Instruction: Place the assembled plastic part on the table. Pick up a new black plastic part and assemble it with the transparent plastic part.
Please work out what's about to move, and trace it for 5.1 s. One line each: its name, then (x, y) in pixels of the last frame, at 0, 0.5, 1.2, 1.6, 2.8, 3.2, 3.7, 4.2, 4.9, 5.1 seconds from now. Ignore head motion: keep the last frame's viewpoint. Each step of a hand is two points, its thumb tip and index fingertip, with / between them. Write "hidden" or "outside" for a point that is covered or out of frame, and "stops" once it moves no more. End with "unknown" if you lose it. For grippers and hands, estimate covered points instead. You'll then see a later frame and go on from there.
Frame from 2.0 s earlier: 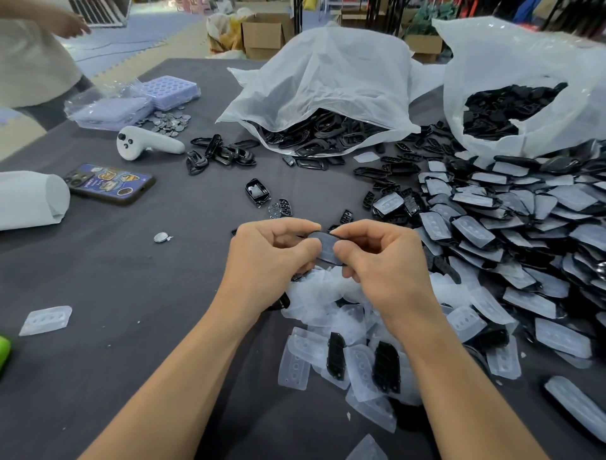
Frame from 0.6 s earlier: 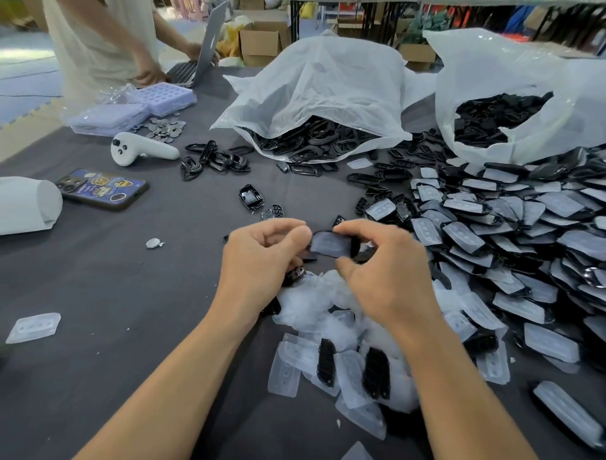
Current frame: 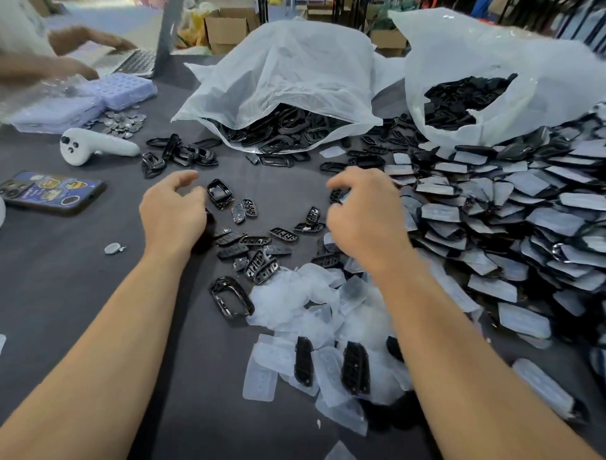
black key fob shell with shiny interior: (220, 193) (218, 183) (212, 196) (208, 198) stops
black plastic key fob frame: (276, 161) (271, 161) (285, 196) (288, 216) (277, 225) (276, 226) (275, 225) (271, 226) (277, 213) (276, 216)
black plastic button insert: hidden hidden hidden hidden (299, 202) (291, 207) (289, 226) (284, 229) (285, 215) (284, 215)
left hand: (198, 189)/(199, 173) (228, 196)/(223, 171) (217, 192)/(187, 159) (286, 206)/(294, 198) (271, 228)/(271, 217) (272, 223)/(274, 219) (272, 217)/(276, 212) (272, 214)/(279, 210) (276, 229)/(279, 202) (286, 232)/(281, 215)
right hand: (340, 212)/(329, 185) (277, 174)/(279, 172) (288, 189)/(289, 198) (303, 204)/(293, 216) (306, 211)/(301, 213) (299, 216)/(293, 214) (294, 224)/(274, 222) (286, 228)/(279, 225) (303, 205)/(300, 220) (303, 205)/(301, 220)

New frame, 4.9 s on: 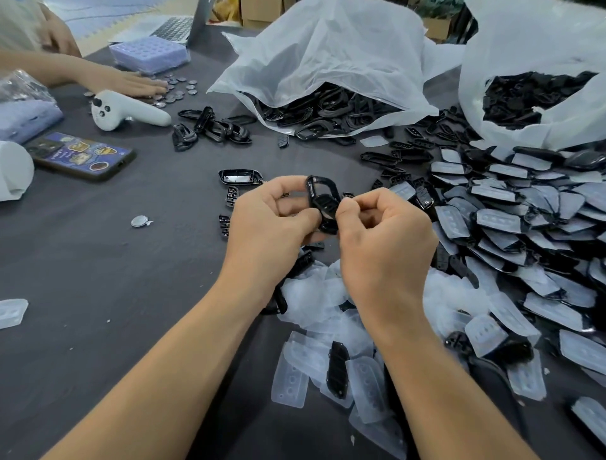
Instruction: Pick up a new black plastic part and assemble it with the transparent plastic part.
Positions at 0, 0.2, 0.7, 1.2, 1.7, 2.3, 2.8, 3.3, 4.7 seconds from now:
black plastic key fob frame: (324, 203) (322, 207) (321, 203) (324, 203) (329, 203) (325, 209) (297, 207) (318, 223) (341, 221)
black plastic button insert: (328, 206) (326, 206) (325, 206) (326, 203) (330, 200) (326, 205) (298, 207) (319, 221) hidden
translucent plastic pad: hidden hidden hidden hidden hidden hidden hidden (350, 210) (339, 221)
left hand: (313, 220)/(322, 191) (324, 224)/(321, 205) (324, 218)/(338, 206) (327, 216)/(337, 207) (329, 212)/(348, 220) (323, 209)/(339, 201) (293, 208)/(307, 194) (319, 222)/(347, 209) (330, 237)/(356, 214)
right hand: (349, 196)/(344, 213) (349, 196)/(346, 214) (350, 196)/(344, 211) (355, 197)/(345, 213) (345, 196)/(345, 217) (330, 213)/(334, 220) (329, 272)/(339, 269) (349, 211)/(359, 203) (340, 201)/(359, 209)

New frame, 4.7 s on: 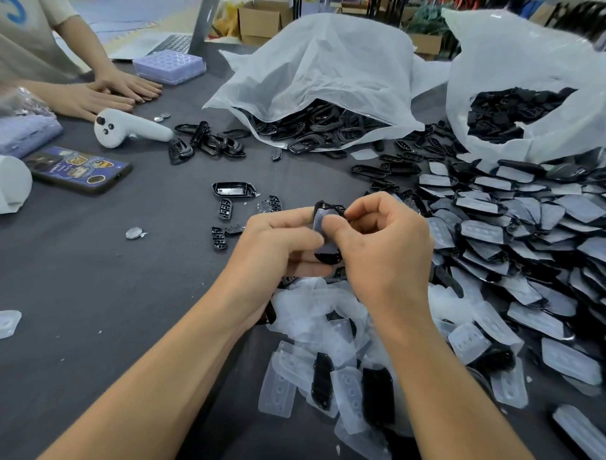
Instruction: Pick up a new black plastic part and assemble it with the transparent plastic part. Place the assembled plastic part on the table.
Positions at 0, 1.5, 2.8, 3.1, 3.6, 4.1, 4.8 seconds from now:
left hand: (317, 248)/(342, 226) (324, 249)/(348, 219) (299, 223)/(311, 211) (292, 219)/(303, 213) (294, 221)/(313, 217) (274, 208)/(282, 203) (231, 191)/(228, 176)
right hand: (327, 213)/(345, 221) (328, 216)/(332, 227) (318, 243)/(318, 226) (326, 231)/(321, 220) (308, 244)/(312, 216) (425, 237)/(416, 181) (343, 212)/(323, 194)

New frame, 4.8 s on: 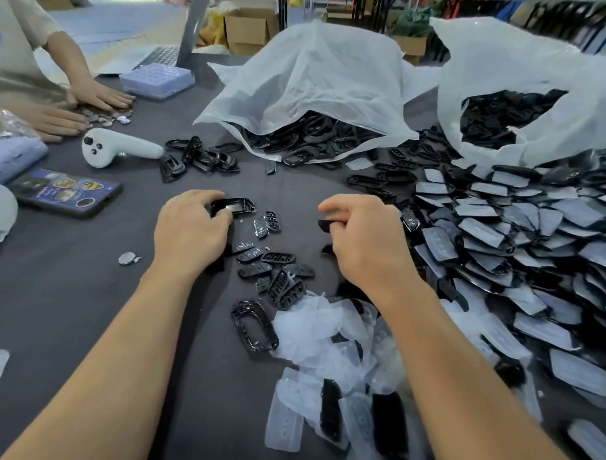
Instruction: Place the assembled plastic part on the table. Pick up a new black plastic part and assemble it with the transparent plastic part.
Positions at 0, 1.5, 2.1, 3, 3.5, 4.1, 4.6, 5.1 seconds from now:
black plastic key fob frame: hidden (218, 159) (296, 222) (306, 248) (318, 264) (325, 266) (317, 250) (313, 239)
black plastic button insert: (326, 225) (328, 236) (335, 226) (348, 231) (339, 243) (323, 261) (316, 248) (314, 237)
left hand: (227, 209)/(223, 193) (206, 168)/(212, 151) (278, 235)/(272, 217) (287, 234)/(299, 220) (301, 244)/(314, 233) (304, 256)/(313, 225) (281, 236)/(292, 210) (305, 246)/(323, 234)
right hand: (343, 227)/(321, 209) (334, 246)/(331, 237) (338, 241)/(332, 227) (354, 231)/(360, 218) (335, 236)/(327, 225) (313, 250)/(319, 238) (319, 248)/(315, 243) (319, 249)/(316, 244)

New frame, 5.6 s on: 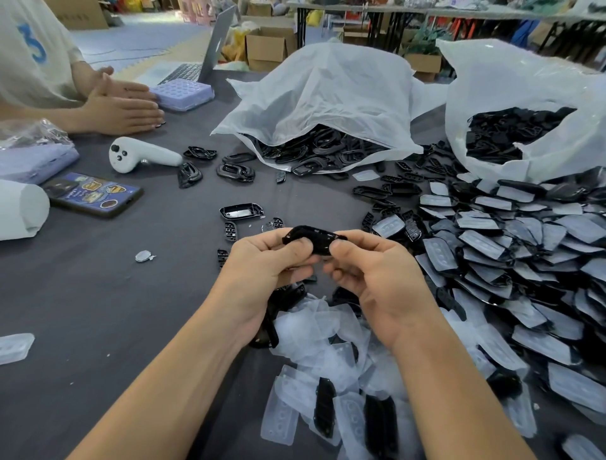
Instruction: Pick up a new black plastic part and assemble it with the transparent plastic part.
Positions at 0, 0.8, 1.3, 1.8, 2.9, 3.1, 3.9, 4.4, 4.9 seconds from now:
black plastic key fob frame: (314, 240) (305, 250) (313, 259) (314, 258) (318, 265) (311, 261) (292, 247) (279, 260) (300, 263)
black plastic button insert: (316, 239) (317, 244) (321, 250) (326, 264) (320, 265) (313, 261) (293, 247) (280, 259) (300, 261)
translucent plastic pad: hidden hidden hidden hidden hidden hidden hidden (311, 290) (318, 274)
left hand: (309, 244)/(318, 239) (309, 247)/(308, 254) (303, 262)/(316, 256) (318, 258)/(324, 250) (315, 265)/(333, 247) (309, 263)/(322, 247) (288, 258)/(301, 239) (276, 265)/(290, 251) (301, 268)/(315, 258)
right hand: (328, 245)/(325, 241) (314, 252)/(326, 253) (335, 251)/(321, 246) (321, 266)/(322, 267) (316, 246)/(321, 253) (315, 241)/(325, 253) (311, 267)/(310, 275) (320, 288)/(320, 291) (318, 265)/(317, 267)

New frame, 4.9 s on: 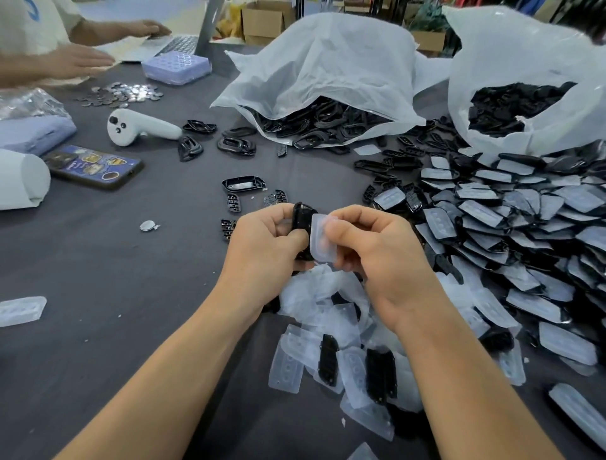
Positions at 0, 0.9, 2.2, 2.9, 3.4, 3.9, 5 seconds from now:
black plastic key fob frame: (304, 230) (302, 226) (335, 218) (328, 233) (326, 236) (329, 236) (335, 243)
translucent plastic pad: (323, 238) (331, 233) (337, 214) (328, 233) (326, 236) (329, 236) (334, 244)
left hand: (305, 235)/(319, 225) (303, 232)/(317, 217) (336, 256)/(358, 215) (308, 232)/(321, 219) (311, 232)/(316, 224) (313, 230)/(325, 220) (317, 242)/(334, 235)
right hand: (323, 231)/(323, 230) (321, 231)/(324, 236) (328, 212)/(338, 221) (332, 231)/(332, 230) (328, 233)/(326, 230) (338, 232)/(325, 228) (326, 230)/(325, 236)

